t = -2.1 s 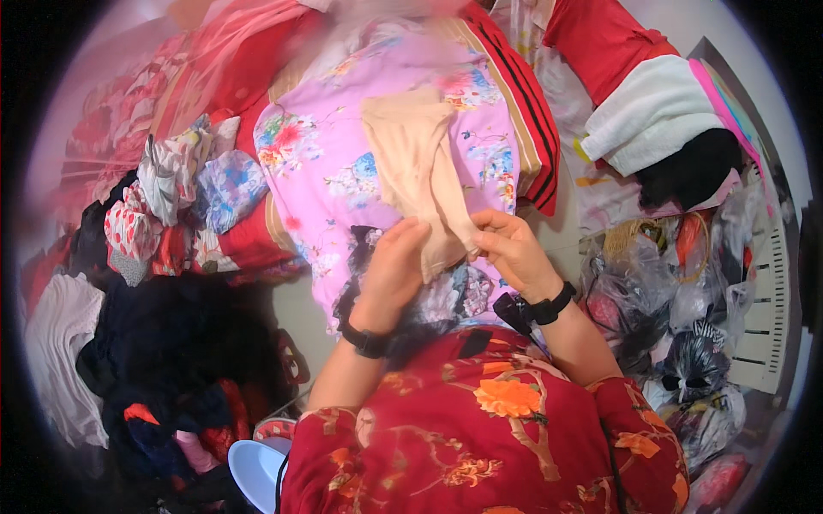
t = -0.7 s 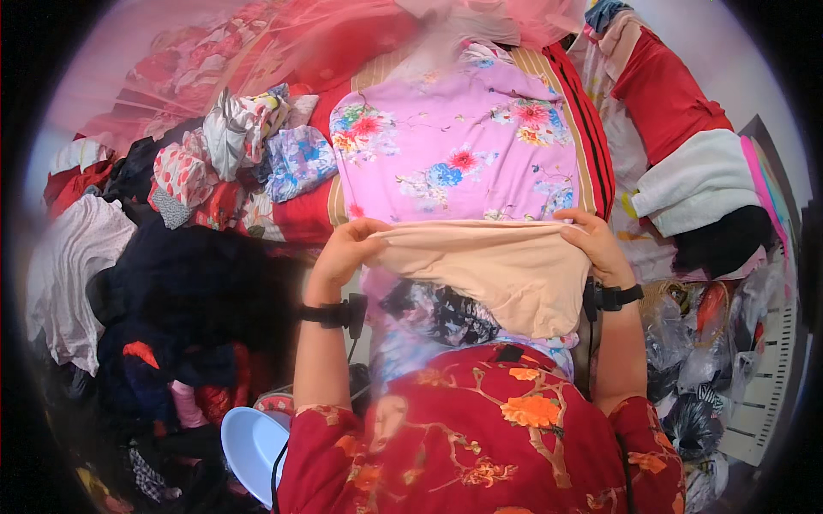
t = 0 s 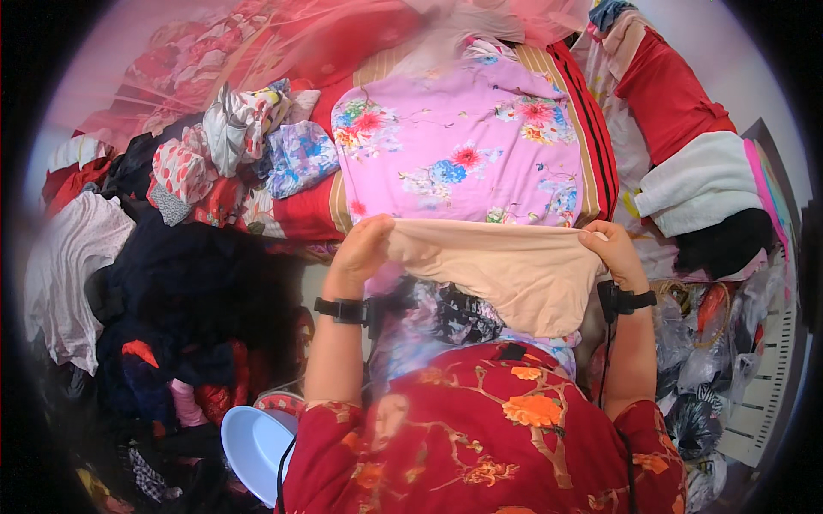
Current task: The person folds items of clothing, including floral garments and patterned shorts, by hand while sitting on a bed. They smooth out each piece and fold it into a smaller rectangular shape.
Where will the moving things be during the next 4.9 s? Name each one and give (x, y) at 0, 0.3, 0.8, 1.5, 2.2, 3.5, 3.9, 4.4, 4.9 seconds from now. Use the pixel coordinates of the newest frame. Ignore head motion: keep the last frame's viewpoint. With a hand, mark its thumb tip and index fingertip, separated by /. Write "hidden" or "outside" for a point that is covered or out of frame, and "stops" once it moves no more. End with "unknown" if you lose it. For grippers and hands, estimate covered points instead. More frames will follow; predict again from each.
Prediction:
beige underwear: (502, 266) (501, 265) (509, 272) (494, 268) (506, 202) (477, 180) (468, 182) (480, 143) (503, 257)
left hand: (390, 218)/(400, 221) (385, 213)/(400, 215) (386, 222)/(387, 222) (390, 211)/(388, 214) (322, 174)/(324, 165) (466, 226)/(475, 228) (382, 180)/(404, 153) (399, 128)/(392, 92) (429, 289)/(436, 282)
right hand: (581, 234)/(581, 236) (588, 244)/(589, 241) (592, 256)/(587, 254) (572, 280)/(570, 273) (695, 190)/(693, 181) (502, 149)/(511, 151) (518, 111)/(511, 112) (553, 97)/(546, 71) (559, 290)/(558, 283)

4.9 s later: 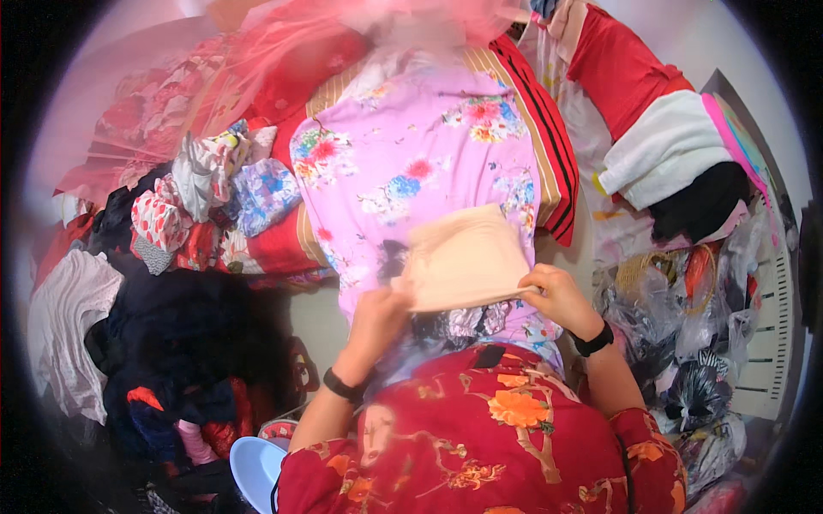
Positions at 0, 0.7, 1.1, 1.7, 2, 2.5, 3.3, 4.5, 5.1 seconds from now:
beige underwear: (465, 261) (464, 229) (395, 203) (162, 201) stops
black floral shorts: (457, 321) (457, 321) (457, 321) (457, 321) (413, 288) (424, 290) (358, 178) (407, 221) (279, 132)
left hand: (400, 303)/(405, 295) (468, 242)/(475, 224) (359, 183)/(373, 184) (191, 217)/(192, 215) (351, 272)/(351, 260) (415, 324)/(410, 292) (351, 187)/(351, 170) (372, 228)/(378, 223) (130, 123)/(128, 80)
right hand: (527, 283)/(525, 277) (511, 243)/(512, 237) (520, 238)/(518, 234) (508, 244)/(509, 241) (466, 290)/(465, 265) (454, 300)/(446, 288) (418, 163)/(422, 136) (461, 102)/(451, 98) outside

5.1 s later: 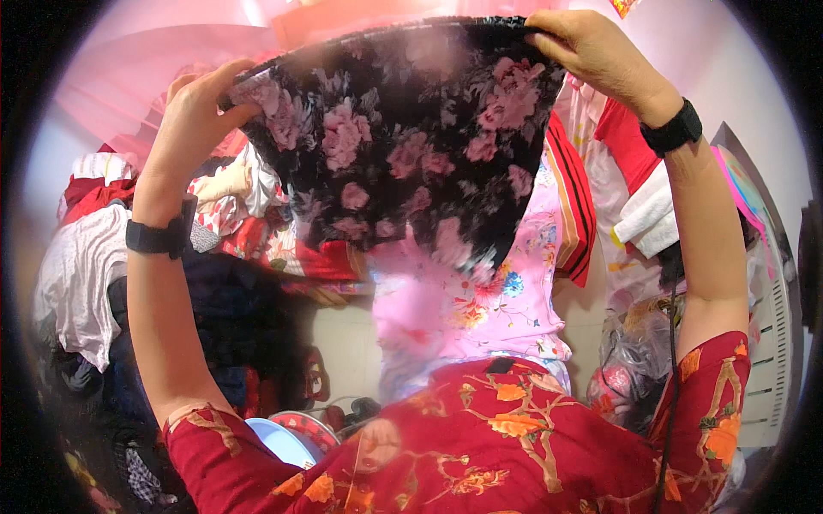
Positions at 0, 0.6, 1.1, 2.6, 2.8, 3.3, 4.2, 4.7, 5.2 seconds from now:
black floral shorts: (405, 141) (408, 144) (430, 322) (439, 234) (445, 232) (448, 235) (446, 231) stops
left hand: (249, 100)/(254, 62) (183, 92)/(201, 52) (221, 258)/(222, 257) (357, 266)/(353, 264) (359, 274)/(359, 269) (333, 267)/(336, 268) (356, 285)/(357, 280) (333, 282)/(337, 278) (367, 293)/(374, 289)
right hand: (535, 45)/(530, 31) (632, 7)/(636, 3) (648, 344)/(655, 324) (533, 251)/(545, 242) (540, 241)/(544, 242) (586, 219)/(585, 220) (565, 233)/(560, 228) (565, 238)/(559, 233) (531, 273)/(530, 274)

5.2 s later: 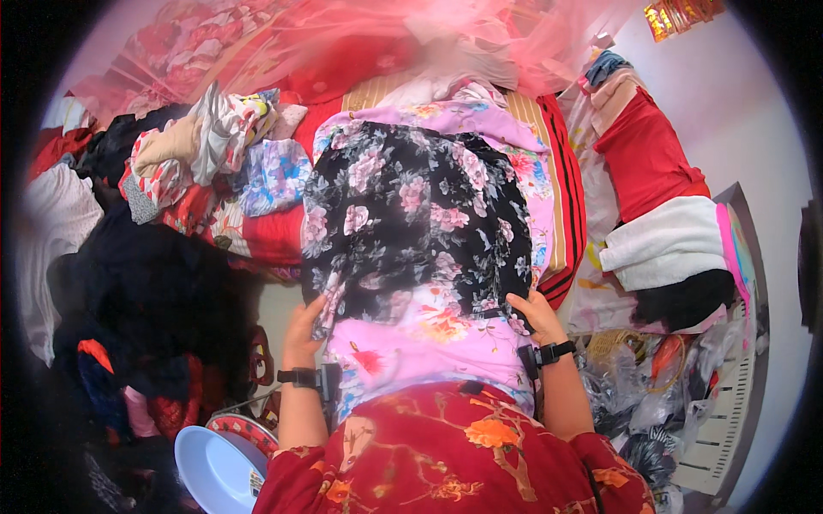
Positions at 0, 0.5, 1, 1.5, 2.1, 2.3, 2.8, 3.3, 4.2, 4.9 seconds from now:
black floral shorts: (414, 221) (418, 221) (419, 256) (419, 140) (418, 176) (423, 182) (422, 185) (404, 194) (191, 135) (191, 135)
pink floral dress: (431, 334) (431, 334) (431, 334) (431, 334) (431, 334) (431, 334) (431, 334) (431, 334) (437, 237) (453, 231)
left hand: (321, 292)/(329, 287) (323, 298)/(327, 292) (229, 311)/(245, 294) (178, 112)/(206, 97) (311, 237)/(315, 229) (305, 255)/(309, 248) (302, 275)/(298, 266) (428, 269)/(431, 275) (319, 235)/(321, 234) (409, 130)/(406, 129)
right hand: (510, 293)/(508, 292) (514, 293)/(512, 297) (632, 281)/(621, 263) (661, 97)/(648, 88) (551, 223)/(544, 221) (545, 232)/(537, 230) (550, 252)/(546, 255) (407, 334)/(415, 332) (545, 232)/(552, 226) (534, 239)/(539, 235)

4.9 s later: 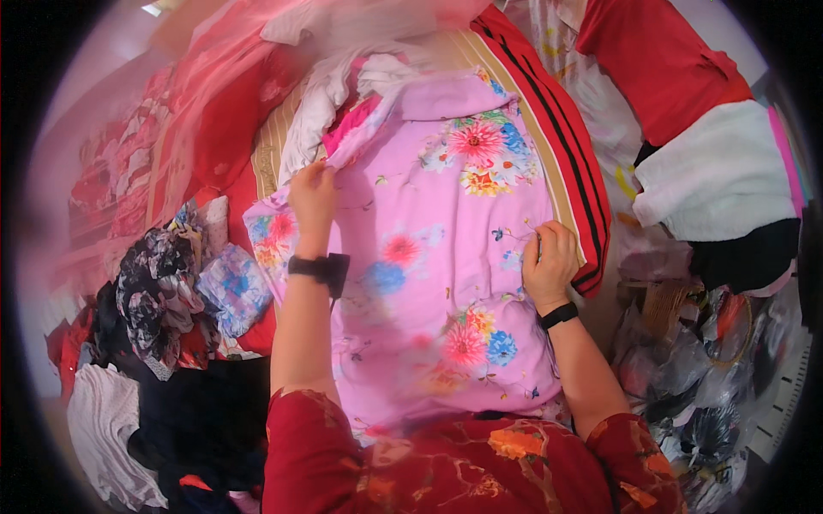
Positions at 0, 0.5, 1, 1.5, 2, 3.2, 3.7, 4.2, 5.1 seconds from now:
pink floral dress: (431, 263) (420, 298) (399, 360) (448, 472) (527, 338) (538, 367) outside outside outside
left hand: (327, 165)/(325, 163) (252, 177)/(260, 168) (132, 272)/(138, 264) (97, 310)/(98, 298) (373, 388)/(381, 380) (383, 364)/(379, 344) (42, 333)/(36, 320) unknown
right hand: (537, 234)/(541, 226) (503, 237)/(515, 222) (553, 191)/(525, 178) unknown

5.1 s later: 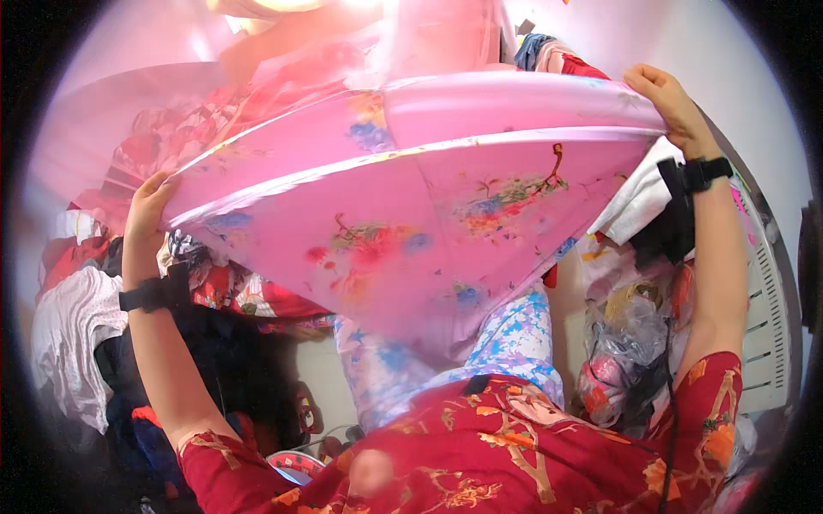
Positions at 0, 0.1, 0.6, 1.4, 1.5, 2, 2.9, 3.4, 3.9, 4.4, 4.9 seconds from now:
pink floral dress: (418, 206) (406, 211) (422, 223) (408, 279) (421, 273) (411, 228) (412, 129) (427, 194) (425, 198) (415, 204) (420, 206)
left hand: (177, 171)/(185, 166) (175, 184)/(182, 177) (190, 234)/(190, 228) (210, 292)/(208, 287) (212, 308)/(218, 291) (177, 243)/(173, 244) (267, 221)/(267, 209) (317, 312)/(319, 303) (328, 314)/(330, 305) (303, 308)/(305, 304) (301, 306)/(301, 307)
right hand: (632, 72)/(630, 78) (633, 92)/(636, 102) (639, 104)/(635, 106) (643, 182)/(646, 182) (651, 168)/(651, 169) (646, 102)/(645, 106) (580, 143)/(576, 138) (578, 237)/(577, 235) (580, 250)/(578, 248) (580, 233)/(578, 228) (583, 231)/(580, 227)

